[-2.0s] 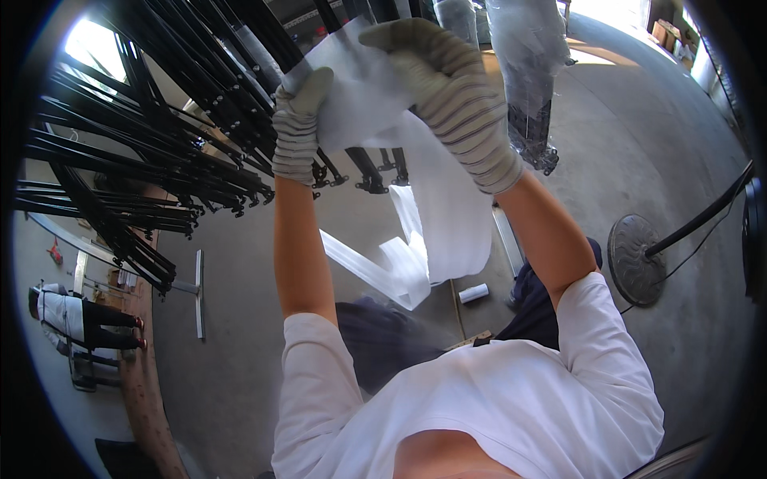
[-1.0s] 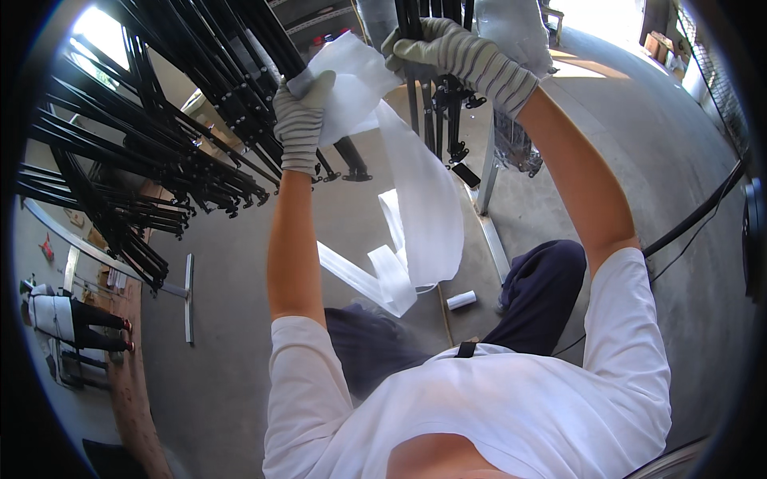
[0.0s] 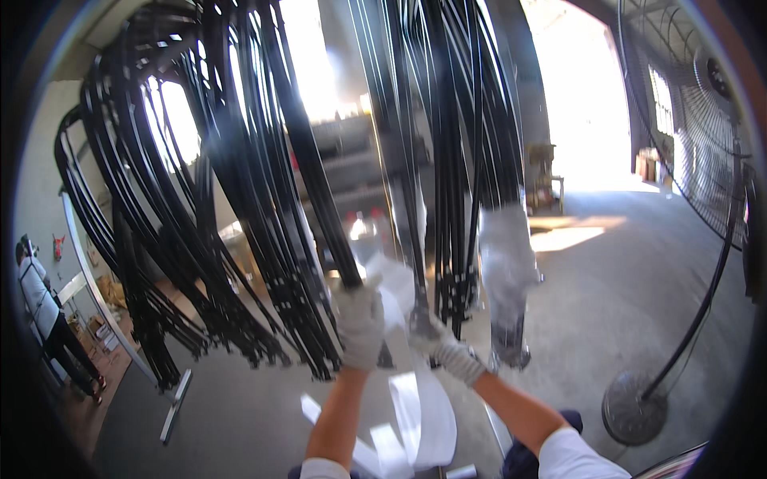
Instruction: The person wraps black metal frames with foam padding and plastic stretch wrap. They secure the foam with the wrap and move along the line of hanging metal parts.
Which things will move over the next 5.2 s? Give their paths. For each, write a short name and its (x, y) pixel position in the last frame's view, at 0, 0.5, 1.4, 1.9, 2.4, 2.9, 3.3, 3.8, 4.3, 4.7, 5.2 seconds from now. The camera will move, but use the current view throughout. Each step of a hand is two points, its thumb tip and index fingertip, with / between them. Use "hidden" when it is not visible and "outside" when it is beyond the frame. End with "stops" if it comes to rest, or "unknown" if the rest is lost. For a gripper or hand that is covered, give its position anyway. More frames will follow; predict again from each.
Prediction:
white foam strip: (431, 401) (427, 403) (430, 380) (420, 385) (433, 408) (411, 420) (398, 420) (408, 418) (410, 407) (416, 411) (412, 405)
tight bundle of black metal frames: (318, 192) (315, 161) (354, 158) (342, 137) (377, 131) (354, 141) (349, 203) (356, 234) (336, 242) (349, 261) (323, 232)
loose bunch of black metal frames: (449, 192) (445, 159) (442, 146) (427, 139) (472, 136) (429, 142) (419, 203) (427, 252) (413, 296) (416, 299) (413, 279)
left hand: (376, 299)/(378, 279) (391, 299)/(380, 270) (403, 290)/(403, 267) (398, 291)/(398, 270) (419, 288)/(410, 277) (396, 306)/(398, 280) (381, 299)/(384, 277) (371, 297)/(374, 279) (381, 298)/(383, 275) (386, 295)/(388, 274) (376, 302)/(377, 279)
right hand: (409, 340)/(411, 320) (407, 345)/(407, 336) (436, 269)/(448, 227) (395, 70)/(410, 27) outside outside (371, 30)/(391, 23) (383, 172)/(394, 166) (430, 227)/(422, 202) (428, 318)/(430, 308) (411, 324)/(419, 307)

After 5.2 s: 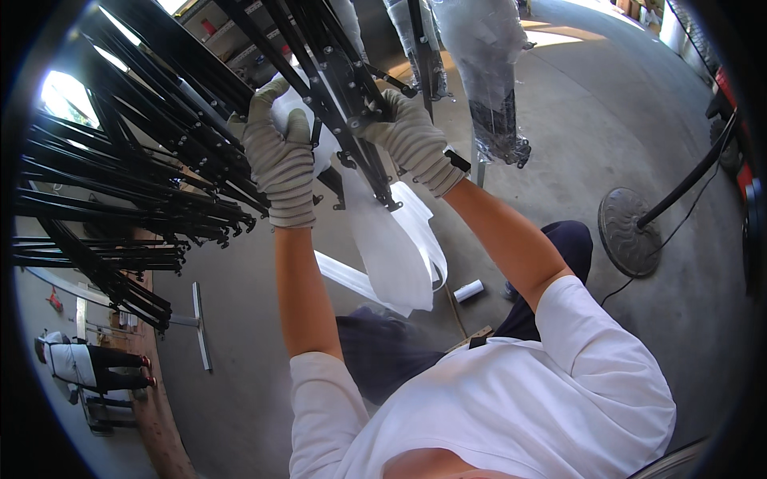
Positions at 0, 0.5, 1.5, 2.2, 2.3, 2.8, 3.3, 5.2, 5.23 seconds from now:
white foam strip: (383, 234) (373, 236) (397, 198) (401, 213) (401, 214) (392, 203) (373, 233) (365, 224) (363, 227)
tight bundle of black metal frames: (198, 66) (189, 69) (217, 61) (232, 50) (230, 53) (239, 54) (237, 66) (227, 64) (225, 67)
loose bunch of black metal frames: (342, 72) (331, 65) (352, 55) (354, 73) (354, 75) (351, 69) (327, 67) stops
left hand: (296, 114)/(288, 85) (285, 118)/(275, 90) (311, 107)/(300, 81) (317, 95)/(309, 73) (322, 94)/(313, 72) (323, 91)/(311, 76) (344, 82)/(299, 95) (319, 84)/(290, 83) (319, 85)/(290, 84)
right hand: (355, 128)/(361, 105) (351, 128)/(359, 114) (369, 61)/(372, 51) (359, 72)/(360, 55) (359, 69)/(362, 55) (366, 78)/(362, 67) (335, 89)/(336, 79) (340, 111)/(339, 97) (337, 112)/(337, 99)

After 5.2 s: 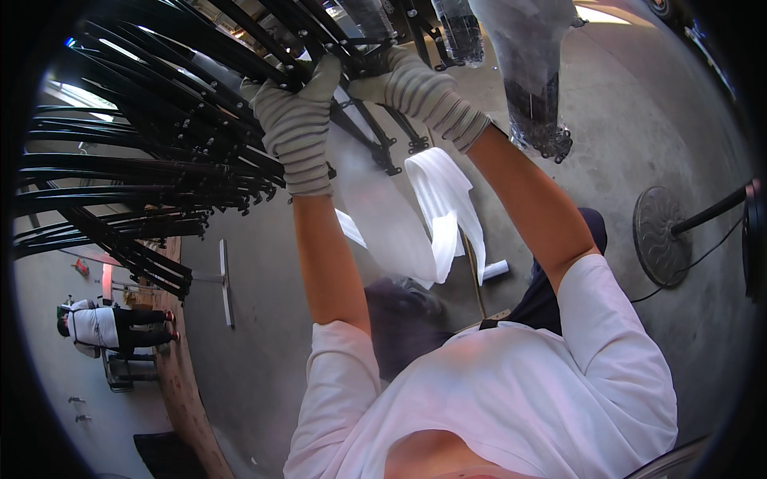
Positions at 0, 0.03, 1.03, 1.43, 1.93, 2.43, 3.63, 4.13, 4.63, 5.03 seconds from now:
white foam strip: (378, 210) (376, 212) (371, 222) (375, 220) (396, 212) (387, 207) (379, 210) (418, 194) (417, 205) (410, 202)
tight bundle of black metal frames: (222, 48) (220, 51) (217, 55) (218, 52) (221, 56) (233, 63) (145, 0) outside (255, 33) (270, 41)
loose bunch of black metal frames: (342, 42) (339, 44) (346, 40) (348, 50) (361, 31) (361, 23) outside outside (381, 11) (381, 11)
black metal frame: hidden hidden hidden hidden (314, 41) (296, 44) outside outside (330, 14) (345, 30)
left hand: (324, 60)/(295, 59) (325, 60)/(295, 59) (309, 60)/(294, 69) (302, 75)/(292, 68) (311, 88)/(294, 63) (325, 74)/(304, 68) (332, 76)/(317, 67) (340, 87)/(331, 68) (313, 75)/(301, 52) (327, 80)/(318, 64)
right hand: (351, 87)/(351, 71) (347, 89)/(348, 73) (348, 84)/(349, 74) (348, 79)/(344, 71) (355, 78)/(366, 66) (358, 89)/(364, 83) (388, 74)/(374, 79) (409, 68)/(391, 51) (377, 101)/(381, 55) (353, 75)/(360, 50)

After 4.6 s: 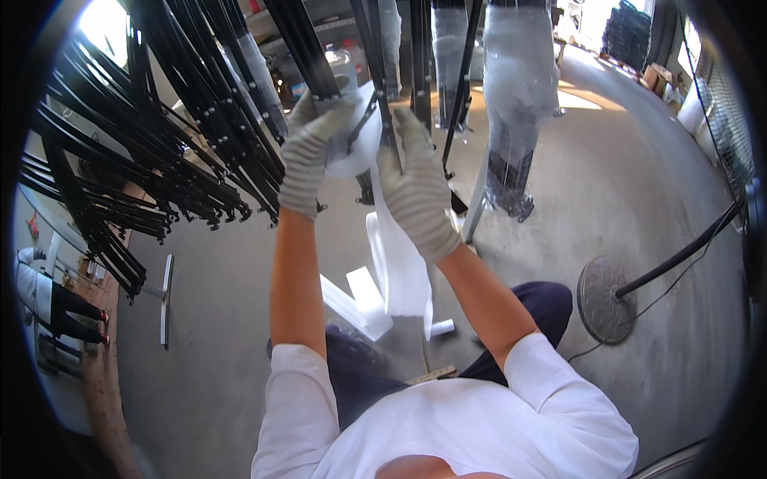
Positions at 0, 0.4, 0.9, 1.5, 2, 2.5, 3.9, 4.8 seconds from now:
white foam strip: (401, 245) (392, 243) (389, 255) (404, 237) (387, 245) (390, 218) (393, 211) (398, 221)
tight bundle of black metal frames: (306, 50) (313, 64) (308, 69) (292, 65) (229, 14) (283, 35) (282, 58) (286, 60)
black metal frame: (374, 60) (372, 78) (367, 93) (387, 72) (316, 1) (316, 1) (316, 1) (350, 78)
left hand: (341, 108)/(335, 84) (348, 117)/(343, 100) (339, 119)/(332, 101) (316, 124)/(331, 117) (321, 139)/(327, 127) (332, 133)/(346, 113) (321, 102)/(312, 91) (328, 119)/(311, 94)
right hand: (389, 148)/(403, 109) (369, 119)/(379, 100) (379, 110)/(370, 97) (391, 117)/(404, 81) (341, 155)/(350, 135) (385, 152)/(391, 140) (372, 48)/(366, 35) (340, 116)/(346, 81)

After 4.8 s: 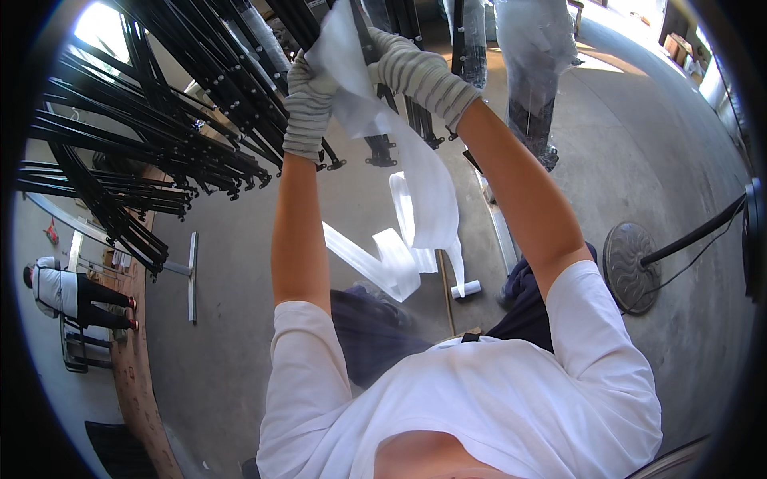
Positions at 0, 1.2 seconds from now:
white foam strip: (422, 174) (365, 191)
black metal frame: (364, 36) (341, 56)
left hand: (344, 74)/(325, 52) (330, 51)/(306, 25)
right hand: (356, 71)/(359, 38) (352, 85)/(343, 78)

